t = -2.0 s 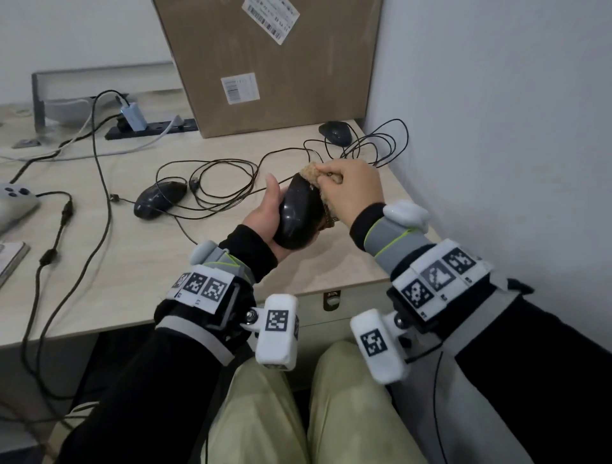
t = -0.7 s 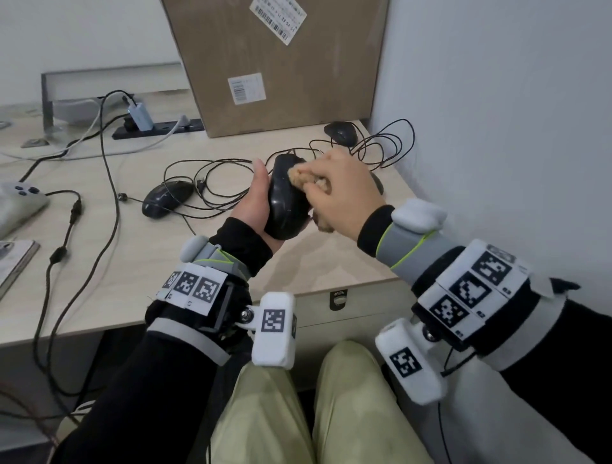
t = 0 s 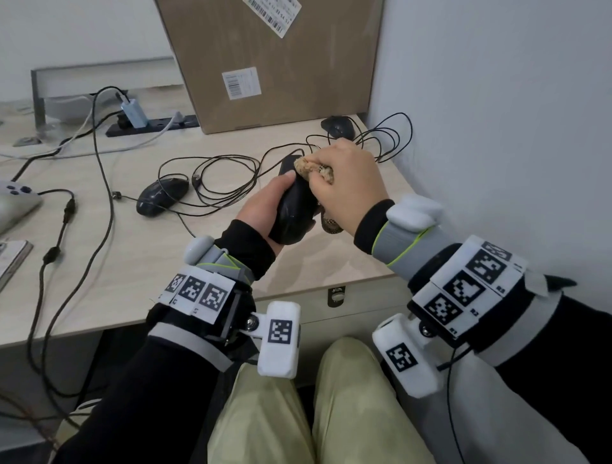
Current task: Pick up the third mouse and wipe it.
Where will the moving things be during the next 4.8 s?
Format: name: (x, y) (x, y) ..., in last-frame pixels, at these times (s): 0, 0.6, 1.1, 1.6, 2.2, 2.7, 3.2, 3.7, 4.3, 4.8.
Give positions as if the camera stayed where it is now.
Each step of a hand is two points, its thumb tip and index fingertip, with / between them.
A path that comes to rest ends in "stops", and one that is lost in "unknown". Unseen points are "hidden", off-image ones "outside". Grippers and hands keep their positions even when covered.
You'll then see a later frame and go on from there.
black wired mouse: (295, 203) (298, 213) (299, 221) (300, 219) (298, 222) (297, 223) (301, 224) (302, 221) (273, 181) (268, 180)
tan cleaning cloth: (315, 174) (319, 178) (326, 198) (329, 198) (315, 194) (317, 194) (323, 190) (331, 203) (276, 216) (280, 208)
left hand: (294, 173)/(312, 181) (299, 185)/(306, 195) (312, 191)/(312, 203) (316, 189)/(314, 202) (301, 195)/(314, 196) (303, 195)/(313, 196) (295, 187)/(320, 202) (273, 175)/(325, 203) (244, 156)/(293, 171) (238, 154)/(285, 161)
right hand: (313, 170)/(301, 165) (319, 177)/(305, 163) (322, 177)/(304, 170) (327, 169)/(309, 163) (319, 188)/(300, 183) (320, 188)/(301, 182) (325, 184)/(309, 179) (327, 172)/(309, 166) (289, 217)/(269, 212) (297, 210)/(278, 200)

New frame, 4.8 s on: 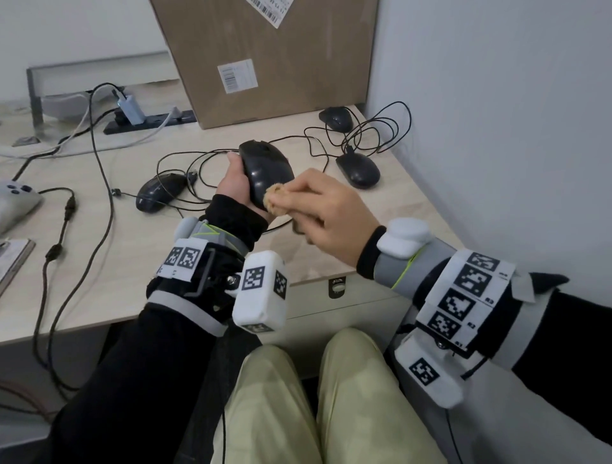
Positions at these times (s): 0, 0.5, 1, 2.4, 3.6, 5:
black wired mouse: (266, 172) (295, 210) (266, 172) (300, 202) (291, 199) (304, 202)
tan cleaning cloth: (277, 199) (319, 197) (281, 203) (312, 185) (275, 192) (328, 205)
left hand: (235, 146)/(282, 153) (268, 164)/(313, 185) (252, 151)/(278, 164) (277, 166)/(317, 184) (254, 166)/(311, 181) (303, 172)/(317, 183)
right hand: (295, 201)/(275, 191) (303, 160)/(285, 158) (289, 199)/(266, 196) (318, 178)/(300, 168) (287, 188)/(265, 185) (322, 158)/(300, 160)

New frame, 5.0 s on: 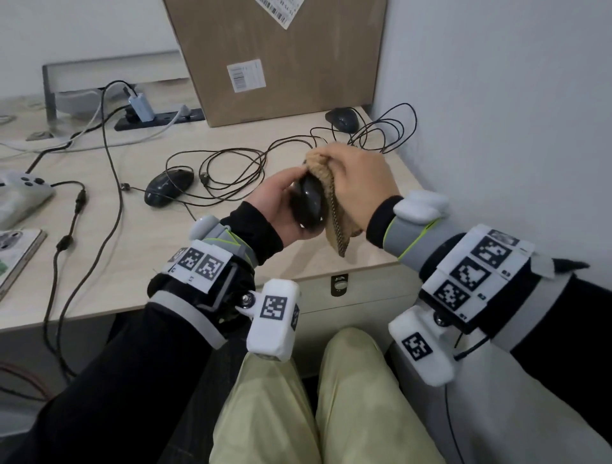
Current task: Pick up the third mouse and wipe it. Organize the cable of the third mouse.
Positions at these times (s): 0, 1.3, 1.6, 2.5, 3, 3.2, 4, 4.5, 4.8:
black wired mouse: (308, 198) (216, 131) (267, 168) (358, 214) (349, 214) stops
tan cleaning cloth: (332, 203) (459, 127) (492, 119) (429, 190) (413, 200) (466, 181) (477, 180) (415, 203) (481, 175)
left hand: (308, 170)/(321, 181) (241, 102)/(234, 123) (288, 145)/(269, 161) (353, 178)/(335, 182) (356, 146)/(368, 150) (308, 146)/(314, 148) (293, 128)/(311, 138) (371, 115)/(394, 131) (262, 120)/(290, 133)
right hand: (327, 156)/(306, 158) (430, 59)/(444, 110) (520, 31)/(504, 79) (411, 131)/(413, 171) (385, 139)/(392, 178) (443, 113)/(437, 165) (458, 107)/(444, 176) (395, 128)/(400, 168) (468, 100)/(454, 155)

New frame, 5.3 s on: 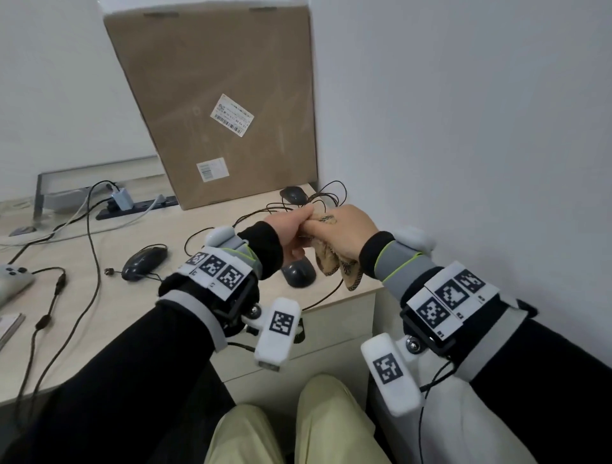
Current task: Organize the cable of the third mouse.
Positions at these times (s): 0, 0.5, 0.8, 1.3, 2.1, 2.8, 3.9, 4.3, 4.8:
tan cleaning cloth: (334, 255) (364, 238) (329, 232) (343, 237) (351, 214) (312, 258) (319, 245) (321, 256) (321, 259)
left hand: (312, 206)/(314, 223) (215, 215)/(221, 215) (289, 218)/(294, 235) (259, 217)/(262, 225) (227, 227)/(236, 231) (273, 214)/(277, 219) (302, 218)/(297, 231) (276, 226)/(276, 236) (256, 222)/(261, 230)
right hand: (304, 220)/(314, 242) (348, 197)/(352, 230) (306, 192)/(320, 220) (327, 197)/(337, 224) (333, 176)/(335, 213) (282, 228)/(293, 241) (295, 209)/(305, 229) (299, 237)/(307, 245) (316, 252)/(305, 247)

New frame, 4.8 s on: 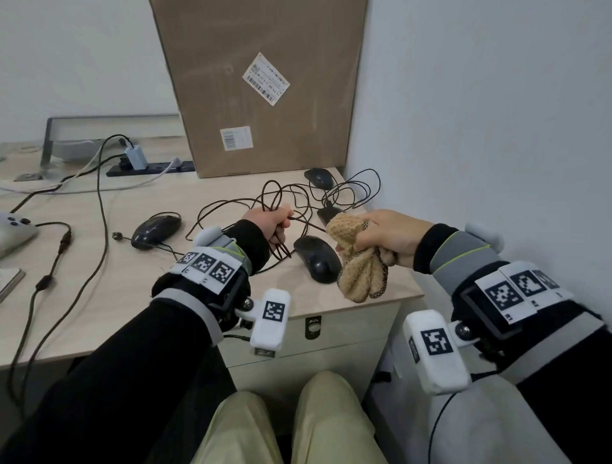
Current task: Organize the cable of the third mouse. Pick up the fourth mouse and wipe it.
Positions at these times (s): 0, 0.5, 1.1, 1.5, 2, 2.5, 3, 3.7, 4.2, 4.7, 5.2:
tan cleaning cloth: (359, 259) (342, 253) (344, 254) (347, 251) (345, 253) (344, 251) (358, 249) (382, 211) (361, 210) (272, 203) (248, 212)
glossy black wired mouse: (156, 232) (156, 232) (156, 232) (156, 232) (156, 232) (156, 232) (156, 232) (156, 232) (163, 228) (169, 225) (168, 229)
left hand: (285, 205)/(291, 215) (323, 221)/(318, 233) (298, 231)/(308, 229) (311, 227)/(313, 226) (312, 222)/(309, 225) (310, 218)/(310, 219) (313, 211)/(314, 212) (352, 170)/(353, 182) (318, 164)/(321, 173) (174, 212)/(172, 219) (177, 237)/(151, 232)
right hand: (354, 250)/(340, 242) (328, 243)/(327, 231) (335, 248)/(322, 239) (336, 243)/(324, 223) (328, 236)/(323, 223) (314, 234)/(315, 231) (331, 207)/(334, 226) (372, 178)/(369, 193) (351, 181)/(354, 187) (260, 169)/(267, 179) (228, 177)/(236, 188)

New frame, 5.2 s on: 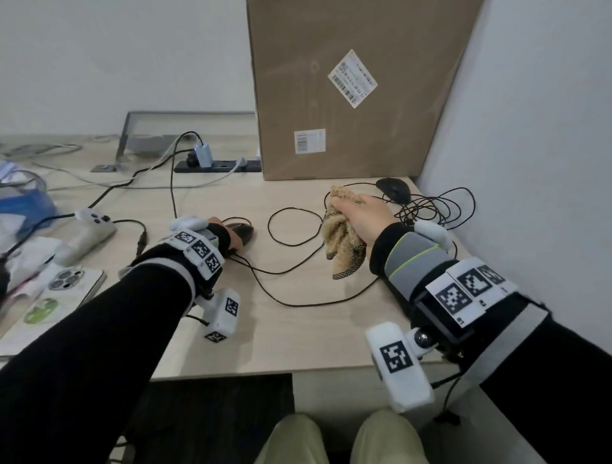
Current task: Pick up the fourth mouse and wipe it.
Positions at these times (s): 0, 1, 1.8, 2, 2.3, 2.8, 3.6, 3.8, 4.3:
tan cleaning cloth: (342, 235) (405, 247) (373, 232) (393, 241) (376, 220) (364, 240) (390, 242) (386, 253) (388, 260)
glossy black wired mouse: (236, 235) (358, 246) (356, 248) (364, 247) (359, 249) (358, 259) (375, 268) (375, 280) (374, 280)
left hand: (250, 248)/(221, 238) (372, 250)/(371, 247) (359, 237)/(380, 234) (363, 242)/(369, 245) (362, 232)/(377, 235) (360, 240)/(380, 240) (371, 257)/(386, 263) (375, 267)/(392, 273) (371, 274)/(390, 276)
right hand: (324, 195)/(330, 207) (408, 222)/(412, 204) (377, 246)/(369, 229) (399, 213)/(390, 214) (383, 223)/(375, 207) (377, 246)/(360, 233) (400, 245)/(385, 232) (400, 255)/(383, 246) (402, 265)/(391, 259)

